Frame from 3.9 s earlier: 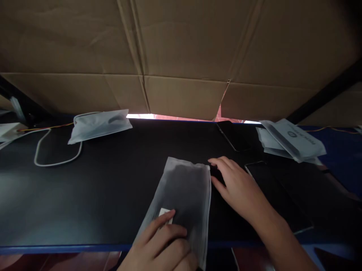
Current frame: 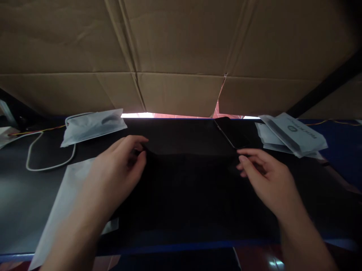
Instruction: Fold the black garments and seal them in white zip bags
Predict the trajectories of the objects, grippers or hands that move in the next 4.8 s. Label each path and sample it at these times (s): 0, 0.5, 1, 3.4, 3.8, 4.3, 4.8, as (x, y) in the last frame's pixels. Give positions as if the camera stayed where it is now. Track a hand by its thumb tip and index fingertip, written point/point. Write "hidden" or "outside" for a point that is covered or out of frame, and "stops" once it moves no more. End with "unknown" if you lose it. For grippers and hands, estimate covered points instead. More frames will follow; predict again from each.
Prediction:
black garment: (184, 196) (172, 196) (167, 196) (171, 198) (167, 192) (168, 192) (191, 190)
left hand: (142, 155)/(147, 144) (161, 174)/(148, 149) (149, 175)/(151, 153) unknown
right hand: (240, 158)/(237, 154) (215, 189)/(209, 182) (249, 215)/(236, 206) (237, 208)/(233, 195) (201, 198)/(192, 178) (209, 198)/(204, 179) (208, 198)/(204, 178)

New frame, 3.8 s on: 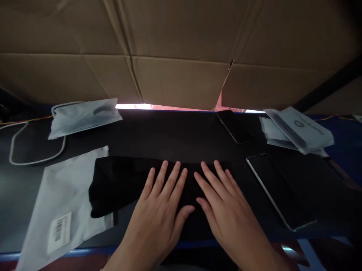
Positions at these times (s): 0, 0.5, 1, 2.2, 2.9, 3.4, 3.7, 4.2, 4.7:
white zip bag with barcode label: (68, 202) (68, 202) (68, 202) (68, 202) (68, 202) (99, 193) (136, 204) (135, 203) (145, 204)
black garment: (167, 188) (167, 188) (193, 186) (210, 183) (204, 192) (193, 197) (193, 197) (195, 194) (207, 199)
right hand: (203, 194)/(194, 174) (212, 195)/(207, 174) (210, 194)/(206, 174) (223, 193)/(228, 165) (228, 192)/(229, 164) (215, 218)/(198, 190) (164, 217)/(146, 204) (179, 246)/(167, 206) (221, 186)/(204, 172)

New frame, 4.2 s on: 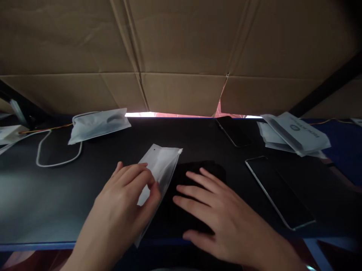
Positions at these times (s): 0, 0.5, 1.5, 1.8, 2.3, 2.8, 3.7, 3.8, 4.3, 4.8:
white zip bag with barcode label: (150, 184) (156, 188) (156, 193) (171, 185) (169, 209) (178, 197) (173, 198) (173, 198) (175, 205) (173, 196)
black garment: (195, 188) (207, 194) (194, 188) (192, 194) (172, 210) (175, 203) (170, 207) (169, 207) (171, 209) (169, 203)
left hand: (153, 183)/(153, 189) (169, 183)/(169, 190) (170, 184)/(172, 195) (180, 196)/(181, 212) (167, 197)/(174, 169) (192, 242)/(193, 173) (184, 268)/(190, 180) (186, 261)/(188, 180) (173, 220)/(188, 183) (157, 219)/(181, 178)
right hand: (182, 236)/(171, 201) (220, 183)/(204, 170) (180, 209)/(168, 206) (177, 201)/(169, 197) (194, 214)/(182, 193) (168, 208)/(165, 194) (157, 201)/(150, 183) (156, 198)/(154, 176) (166, 214)/(152, 212) (164, 189)/(155, 172)

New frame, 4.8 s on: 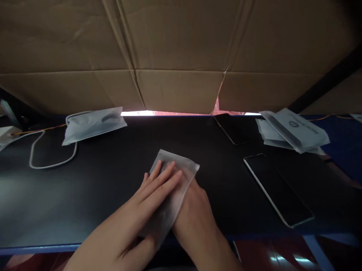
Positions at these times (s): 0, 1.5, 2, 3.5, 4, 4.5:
white zip bag with barcode label: (169, 197) (168, 203) (161, 213) (71, 181) (71, 181) (148, 175)
black garment: (165, 205) (169, 205) (163, 213) (85, 187) (120, 182) (149, 178)
left hand: (152, 221)/(176, 179) (179, 220)/(180, 174) (184, 157)/(189, 164) (181, 191)/(183, 165) unknown
right hand: (160, 190)/(151, 173) (194, 176)/(199, 153) (188, 161)/(188, 166) (206, 186)/(210, 162) (206, 186)/(208, 164) (208, 184)/(208, 166)

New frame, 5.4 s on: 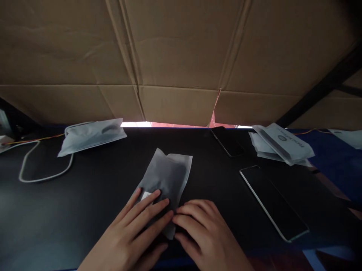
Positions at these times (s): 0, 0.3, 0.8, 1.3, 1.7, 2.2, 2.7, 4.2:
white zip bag with barcode label: (159, 190) (156, 190) (154, 215) (172, 214) (172, 216) (127, 210) (67, 202) (67, 202)
black garment: (163, 190) (159, 190) (160, 213) (173, 210) (176, 212) (198, 199) (209, 204) (189, 212)
left hand: (156, 230)/(173, 215) (159, 226)/(174, 224) unknown
right hand: (177, 230)/(170, 224) (180, 228)/(171, 224) (192, 212)/(184, 217) (204, 197)/(198, 191) (188, 219)/(179, 203) (219, 200)/(213, 191) (229, 196)/(224, 175) (232, 202)/(223, 188)

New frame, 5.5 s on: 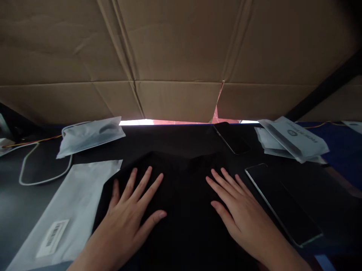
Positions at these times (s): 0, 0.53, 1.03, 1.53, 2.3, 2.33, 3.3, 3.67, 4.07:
black garment: (184, 211) (180, 207) (184, 206) (187, 208) (175, 207) (175, 205) (164, 199) (166, 199) (191, 196)
left hand: (160, 209)/(162, 177) (139, 190)/(139, 165) (161, 189)/(165, 163) (157, 159)/(161, 152) (150, 244)/(160, 244) (148, 242)/(159, 241) (183, 206)/(185, 176) unknown
right hand: (213, 201)/(205, 179) (218, 197)/(212, 174) (205, 180)/(199, 163) (215, 157)/(208, 151) (234, 240)/(224, 233) (234, 234)/(225, 227) (202, 202)/(196, 176) (204, 202)/(199, 181) (205, 202)/(198, 181)

